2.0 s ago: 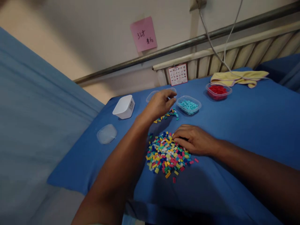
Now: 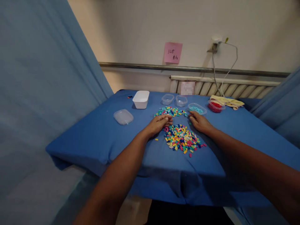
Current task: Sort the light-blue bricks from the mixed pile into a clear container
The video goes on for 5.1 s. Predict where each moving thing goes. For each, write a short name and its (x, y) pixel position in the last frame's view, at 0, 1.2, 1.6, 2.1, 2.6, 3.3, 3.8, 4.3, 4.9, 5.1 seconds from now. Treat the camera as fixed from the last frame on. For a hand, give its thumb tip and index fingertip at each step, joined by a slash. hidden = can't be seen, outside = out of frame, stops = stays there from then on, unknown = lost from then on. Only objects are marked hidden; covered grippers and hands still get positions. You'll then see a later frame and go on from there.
light-blue brick: (189, 117) (193, 111) hidden hidden hidden hidden hidden hidden hidden hidden
left hand: (169, 118)/(171, 118) (167, 127)/(171, 128) (165, 121)/(170, 121) (173, 114)/(175, 118) (166, 111)/(165, 107) (168, 120)/(168, 113) (178, 122)/(174, 115) (170, 119)/(171, 121) (165, 123)/(166, 119) (165, 124)/(167, 120)
right hand: (190, 118)/(187, 113) (194, 113)/(192, 112) (185, 119)/(178, 118) (178, 130)/(170, 125) (172, 113)/(171, 107) (179, 126)/(175, 116) (175, 125)/(172, 116) (188, 123)/(182, 123) (192, 119)/(189, 119) (192, 120)/(189, 120)

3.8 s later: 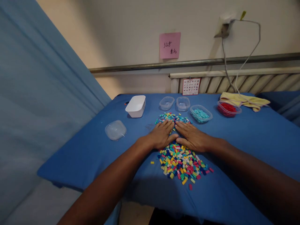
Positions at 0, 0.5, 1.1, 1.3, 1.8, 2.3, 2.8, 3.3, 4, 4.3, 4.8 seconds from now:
light-blue brick: hidden hidden hidden hidden (162, 135) (162, 135) (159, 136) (164, 136) (173, 136) (177, 135) (177, 136)
left hand: (179, 135)/(175, 123) (166, 136)/(169, 136) (162, 138)/(165, 132) (163, 139)/(166, 133) (159, 138)/(158, 137) (159, 137)/(161, 135) (159, 138)/(160, 136) (158, 138)/(158, 139) (177, 136)/(175, 139) (177, 137)/(177, 136) (176, 137)/(174, 134)
right hand: (175, 140)/(172, 125) (190, 139)/(183, 138) (197, 130)/(193, 130) (197, 132)/(193, 131) (196, 128)/(194, 124) (191, 128)/(192, 127) (185, 133)/(185, 134) (189, 131)/(187, 131) (176, 141)/(172, 136) (179, 137)/(177, 136) (181, 137)/(177, 136)

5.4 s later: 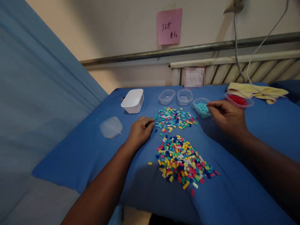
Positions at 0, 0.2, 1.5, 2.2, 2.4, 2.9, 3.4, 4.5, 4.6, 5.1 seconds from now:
light-blue brick: hidden (157, 123) (180, 131) (210, 108) hidden hidden hidden hidden hidden hidden
light-blue brick: hidden hidden hidden hidden hidden hidden (171, 128) (180, 133) (188, 126) (209, 107)
left hand: (153, 123)/(156, 121) (156, 125)/(158, 121) (181, 133)/(182, 133) (161, 128)/(165, 129) (161, 128)/(164, 129) (159, 128)/(162, 130) (172, 129)/(169, 129) (180, 127)/(177, 126) (172, 121)/(170, 121) (166, 126)/(170, 126)
right hand: (208, 109)/(205, 107) (194, 125)/(189, 124) (180, 133)/(180, 132) (210, 109)/(211, 107) (210, 108)/(209, 106) (214, 109)/(212, 107) (187, 129)/(183, 123) (185, 134)/(181, 134) (191, 127)/(188, 126) (210, 109)/(208, 107)

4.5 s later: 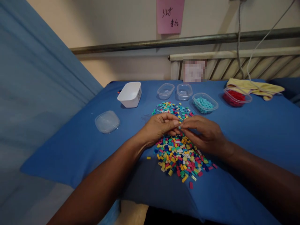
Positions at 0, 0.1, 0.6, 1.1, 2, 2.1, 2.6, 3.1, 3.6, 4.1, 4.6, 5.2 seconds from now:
light-blue brick: (180, 128) (188, 120) (208, 102) hidden hidden hidden hidden hidden hidden hidden hidden hidden
light-blue brick: hidden hidden hidden hidden hidden hidden (182, 125) (182, 122) (183, 120) (209, 102) hidden hidden
left hand: (180, 122)/(177, 120) (171, 115)/(169, 115) (164, 121)/(168, 121) (160, 120)/(165, 118) (182, 129)/(181, 129) (183, 130)/(181, 127) (186, 130)/(179, 125) (186, 124)/(180, 121) (183, 122)/(183, 119) (164, 115)/(167, 113) (165, 118)/(165, 120) (184, 120)/(179, 119)
right hand: (185, 129)/(181, 128) (191, 121)/(188, 120) (209, 104)/(207, 102) (199, 118)/(194, 116) (183, 130)/(179, 129) (184, 130)/(181, 130) (186, 129)/(184, 129) (185, 127)/(183, 125) (189, 124)/(187, 121) (210, 104)/(208, 102) (194, 120)/(190, 120) (184, 127)/(181, 121)

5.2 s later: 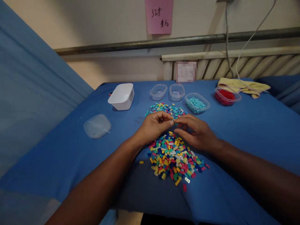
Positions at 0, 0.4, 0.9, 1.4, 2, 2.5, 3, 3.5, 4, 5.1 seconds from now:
light-blue brick: (173, 121) (177, 120) (199, 102) hidden hidden hidden hidden hidden hidden hidden
light-blue brick: hidden hidden hidden hidden hidden (164, 121) (170, 127) hidden hidden (172, 132)
left hand: (176, 123)/(172, 121) (170, 117)/(169, 117) (163, 121)/(165, 121) (156, 119)/(159, 117) (159, 124)/(162, 122) (166, 124)/(164, 121) (171, 119)/(169, 119) (160, 131)/(162, 131) (153, 141)/(160, 138) (174, 132)/(172, 134)
right hand: (177, 130)/(173, 123) (180, 123)/(176, 121) (201, 105)/(198, 101) (193, 117)/(188, 115) (186, 124)/(182, 123) (179, 128)/(175, 124) (181, 123)/(179, 124) (179, 136)/(173, 135) (168, 159)/(168, 157) (174, 135)/(172, 133)

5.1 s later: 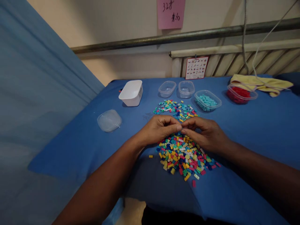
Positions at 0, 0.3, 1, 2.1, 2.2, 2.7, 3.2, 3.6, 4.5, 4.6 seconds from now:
light-blue brick: (181, 128) (183, 125) (208, 97) hidden hidden hidden hidden hidden hidden hidden
light-blue brick: hidden hidden hidden hidden (183, 116) (206, 99) hidden hidden hidden hidden
light-blue brick: hidden hidden hidden hidden hidden hidden (183, 116) (185, 116) (202, 101) hidden
left hand: (184, 127)/(181, 130) (186, 123)/(184, 129) (171, 121)/(174, 121) (172, 119)/(174, 118) (174, 119)/(176, 119) (173, 117)/(176, 115) (181, 119)/(184, 118) (187, 115)/(186, 114) (155, 115)/(160, 113) (156, 116)/(161, 116)
right hand: (183, 131)/(181, 128) (185, 129)/(183, 127) (208, 101)/(204, 100) (183, 119)/(183, 119) (183, 119)/(184, 118) (207, 103)/(204, 102) (192, 119)/(190, 118) (187, 117)/(184, 114) (204, 104)/(202, 103) (196, 111)/(194, 110)

